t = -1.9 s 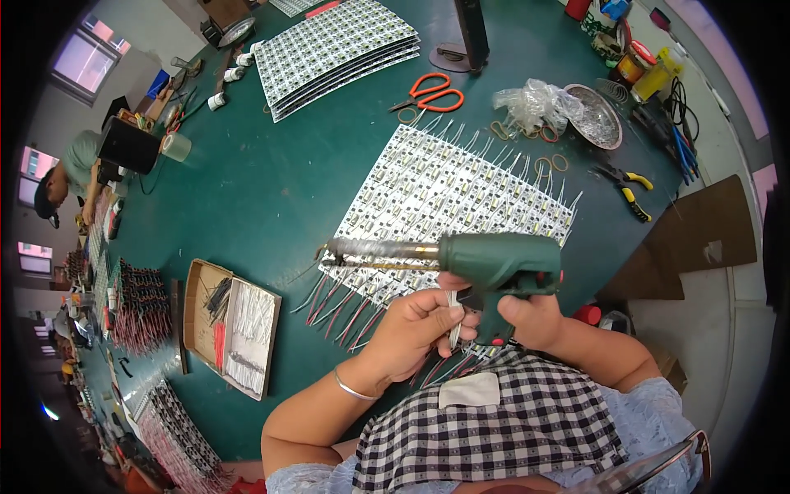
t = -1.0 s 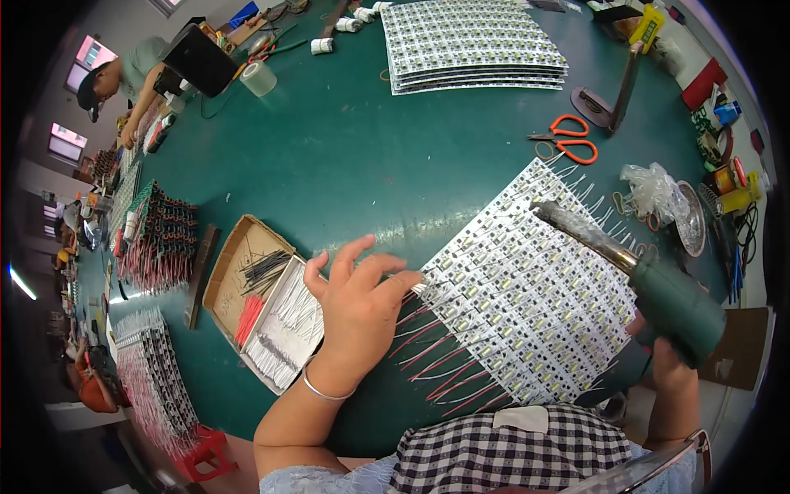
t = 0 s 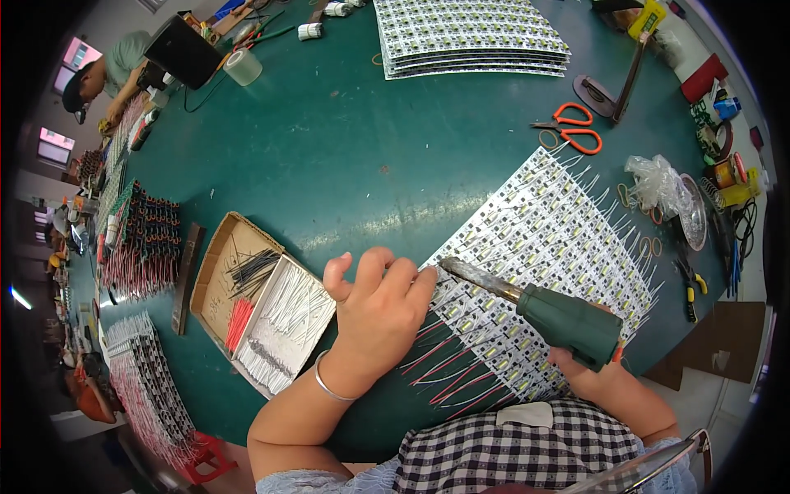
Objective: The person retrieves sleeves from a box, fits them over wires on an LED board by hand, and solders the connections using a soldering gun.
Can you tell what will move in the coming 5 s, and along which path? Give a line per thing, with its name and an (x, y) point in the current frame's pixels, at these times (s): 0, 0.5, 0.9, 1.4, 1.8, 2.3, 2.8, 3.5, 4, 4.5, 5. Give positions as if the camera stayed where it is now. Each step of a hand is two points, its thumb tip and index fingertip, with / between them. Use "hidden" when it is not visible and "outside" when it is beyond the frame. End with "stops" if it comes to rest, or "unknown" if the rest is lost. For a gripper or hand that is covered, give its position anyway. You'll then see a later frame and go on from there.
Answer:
green soldering gun: (558, 319) (549, 323) (582, 317) (573, 334) (563, 335) (591, 339) (582, 349) (570, 351) (598, 360) (573, 364) (575, 367)
bunch of white wires: (434, 270) (435, 271) (435, 271) (446, 285) (448, 284) (447, 283) (461, 296) (460, 296) (466, 303) (472, 310) (473, 310)
left hand: (413, 288)/(426, 276) (413, 286)/(426, 274) (413, 286)/(427, 275) (426, 299)/(436, 290) (426, 298)/(438, 289) (426, 298)/(438, 288) (437, 308)/(452, 300) (439, 308)/(450, 302) (444, 317)/(457, 309) (452, 323)/(464, 315) (455, 319)/(460, 320)
right hand: (544, 357)/(545, 326) (540, 358)/(541, 330) (560, 358)/(560, 331) (556, 373)/(555, 349) (549, 372)/(550, 348) (569, 367)/(571, 327) (563, 384)/(564, 362) (558, 383)/(568, 351) (578, 386)/(583, 354) (559, 396)/(576, 361) (559, 397)/(571, 366)

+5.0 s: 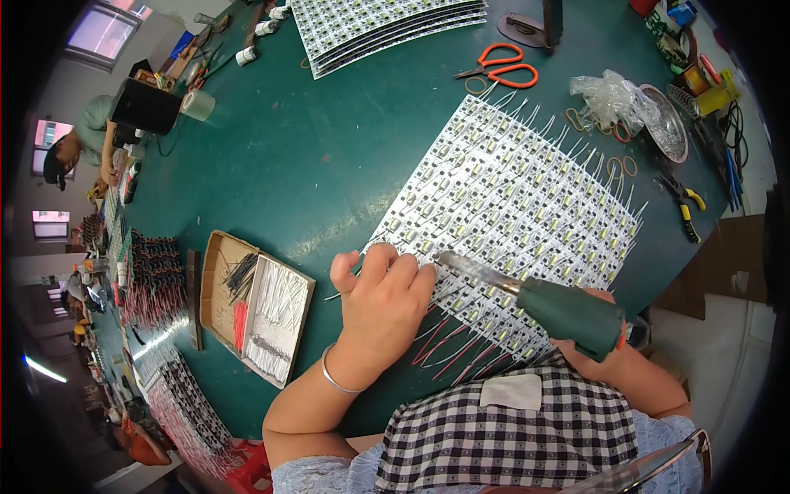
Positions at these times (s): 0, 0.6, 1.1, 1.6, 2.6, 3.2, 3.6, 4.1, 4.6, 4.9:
green soldering gun: (559, 309) (570, 316) (559, 319) (581, 319) (565, 334) (570, 335) (580, 329) (687, 277) (587, 351) (580, 347)
bunch of white wires: (432, 267) (445, 278) (446, 277) (447, 279) (460, 288) (460, 288) (459, 288) (457, 288) (477, 298) (476, 299)
left hand: (416, 279)/(422, 280) (428, 294)/(439, 284) (430, 292)/(439, 283) (429, 292)/(438, 283) (443, 304)/(454, 294) (443, 304)/(452, 295) unknown
right hand: (550, 344)/(552, 309) (560, 351)/(565, 326) (555, 351)/(557, 329) (565, 354)/(570, 324) (563, 364)/(570, 327) (561, 364)/(571, 333) (567, 356)/(580, 323) (660, 304)/(667, 270) (569, 371)/(570, 340) (561, 368)/(566, 339)

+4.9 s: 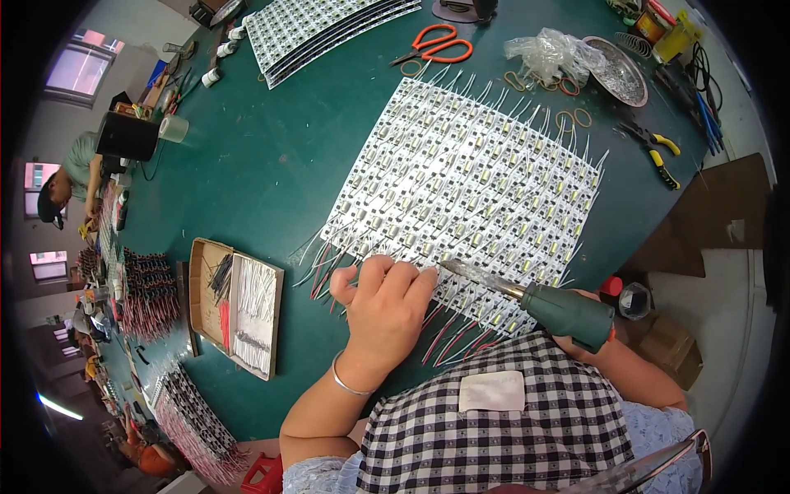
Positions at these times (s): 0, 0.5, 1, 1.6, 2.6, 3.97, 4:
green soldering gun: (560, 311) (572, 314) (567, 311) (586, 316) (579, 318) (587, 325) (590, 324)
bunch of white wires: (434, 269) (433, 268) (435, 270) (450, 281) (449, 280) (465, 288) (465, 288)
left hand: (419, 284)/(428, 273) (419, 282)/(428, 274) (419, 285)/(430, 276) (430, 299)/(444, 287) (435, 292)/(444, 284) (451, 301)/(459, 294) (451, 301)/(459, 294)
right hand: (544, 336)/(543, 304) (547, 336)/(547, 299) (554, 339)/(551, 306) (574, 341)/(564, 314) (567, 346)/(557, 311) (570, 355)/(565, 317) (571, 355)/(566, 317)

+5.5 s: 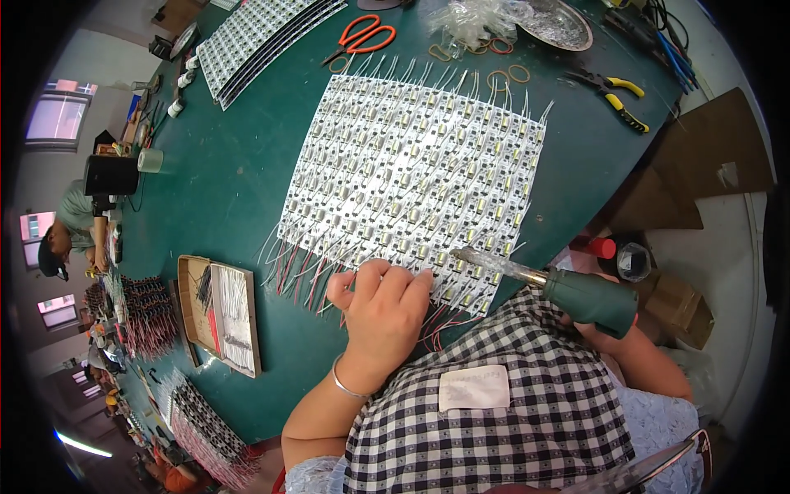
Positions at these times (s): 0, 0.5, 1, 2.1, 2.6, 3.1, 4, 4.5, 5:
green soldering gun: (583, 298) (589, 310) (574, 308) (610, 260) (613, 255) (606, 275) (590, 318) (581, 318) (595, 315)
bunch of white wires: (428, 272) (449, 279) (448, 278) hidden hidden hidden hidden hidden hidden
small bunch of white wires: hidden hidden hidden hidden (238, 283) (225, 293) (462, 294) stops
left hand: (417, 286)/(426, 276) (435, 295)/(445, 284) (435, 292)/(443, 284) (429, 304)/(432, 293) (239, 281)/(236, 282) (225, 293)/(226, 293) (448, 306)/(458, 297) unknown
right hand: (570, 323)/(563, 295) (577, 336)/(575, 303) (563, 337)/(565, 292) (596, 296)/(586, 261) (597, 292)/(587, 251) (596, 307)/(585, 264) (575, 344)/(575, 313) (567, 343)/(572, 305) (582, 341)/(577, 312)

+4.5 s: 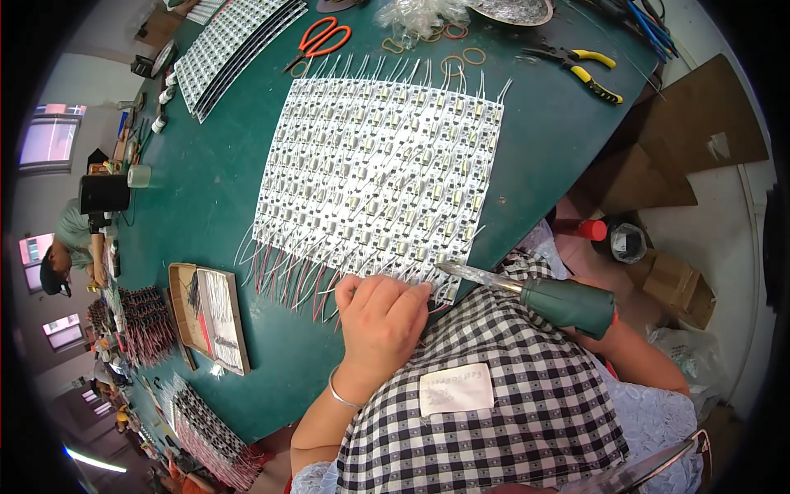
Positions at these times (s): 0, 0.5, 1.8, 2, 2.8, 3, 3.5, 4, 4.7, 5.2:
green soldering gun: (562, 303) (576, 299) (573, 309) (572, 307) (576, 311) (572, 308) (580, 307) (605, 267) (597, 223) (602, 233)
small bunch of white wires: (429, 283) (430, 284) (447, 281) (447, 281) (448, 279) (447, 279) (447, 279) hidden hidden hidden
right hand: (549, 330)/(551, 289) (563, 326)/(555, 296) (562, 336)/(563, 295) (560, 336)/(562, 295) (564, 338)/(557, 307) (560, 332)/(555, 305) (561, 330)/(557, 298) (572, 296)/(562, 277) (587, 263)/(569, 220) (582, 275)/(562, 236)

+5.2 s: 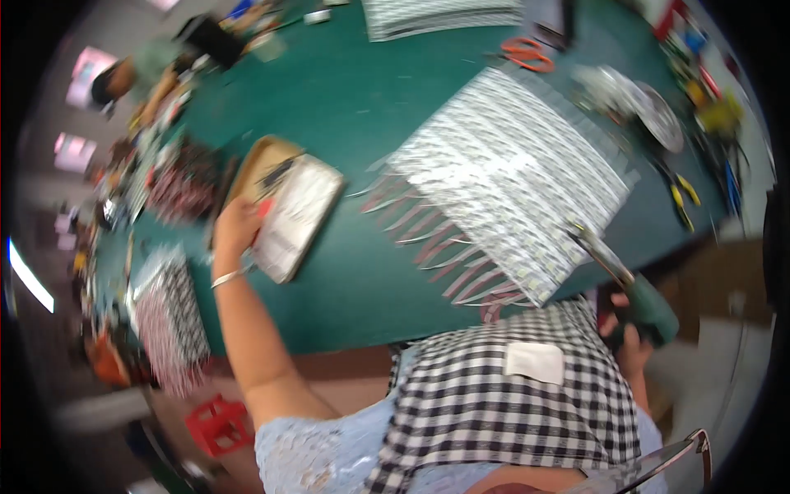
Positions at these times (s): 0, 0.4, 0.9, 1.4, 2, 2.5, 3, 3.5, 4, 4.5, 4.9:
green soldering gun: (648, 305) (637, 311) (647, 291) (650, 291) (657, 295) (569, 216) (578, 185) (562, 200) (640, 192) (560, 166) (527, 193)
bunch of red wires: (264, 207) (259, 213) (267, 212) (259, 196) (321, 234) (517, 245) (515, 219) (519, 226) (397, 165) (415, 156) (419, 160)
left hand: (259, 215)/(252, 207) (251, 221)/(253, 218) (263, 216)/(261, 215) (259, 202)/(258, 198) (334, 239)/(340, 231) (511, 253)/(521, 259) (514, 230)/(516, 235) (521, 235)/(522, 242) (389, 173)/(400, 164) (399, 162)/(407, 157) (403, 169)/(412, 164)
right hand: (625, 328)/(619, 297) (621, 330)/(616, 297) (626, 313)/(621, 287) (631, 311)/(629, 285) (642, 314)/(633, 286) (562, 255)/(548, 210) (578, 218)/(551, 179) (558, 236)/(539, 200) (626, 228)/(630, 188) (555, 191)/(549, 165) (520, 228)/(515, 207)

